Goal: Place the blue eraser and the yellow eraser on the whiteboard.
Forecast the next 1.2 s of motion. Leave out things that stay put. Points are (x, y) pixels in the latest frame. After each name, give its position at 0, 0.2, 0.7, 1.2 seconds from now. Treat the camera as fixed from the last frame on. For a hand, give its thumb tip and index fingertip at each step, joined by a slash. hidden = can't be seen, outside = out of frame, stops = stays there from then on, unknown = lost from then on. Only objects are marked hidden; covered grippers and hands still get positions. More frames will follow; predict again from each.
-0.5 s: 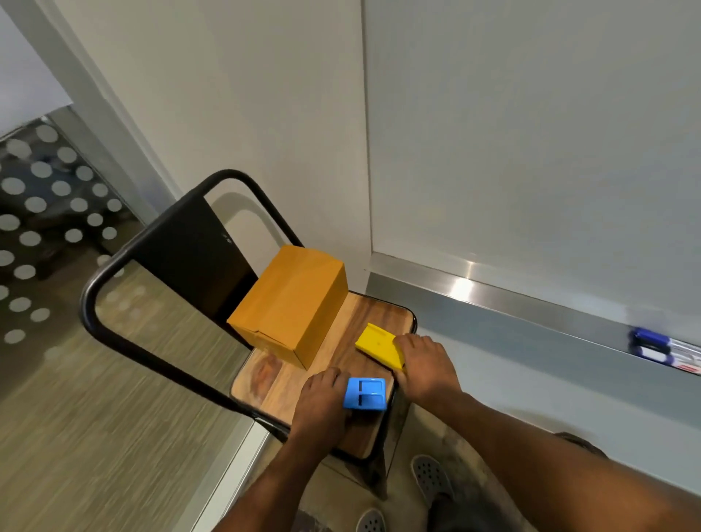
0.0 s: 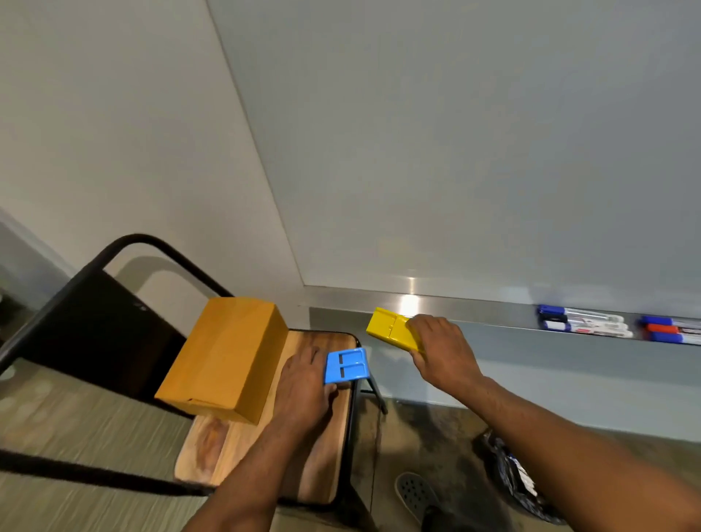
blue eraser: (341, 366) (348, 330) (368, 299) (370, 297)
yellow eraser: (396, 330) (421, 307) (433, 302) (430, 302)
left hand: (341, 378)/(331, 340) (347, 346)/(338, 311) (356, 311)/(358, 279) (355, 312)/(361, 282)
right hand: (408, 353)/(411, 319) (436, 332)/(436, 303) (459, 332)/(446, 301) (452, 318)/(447, 302)

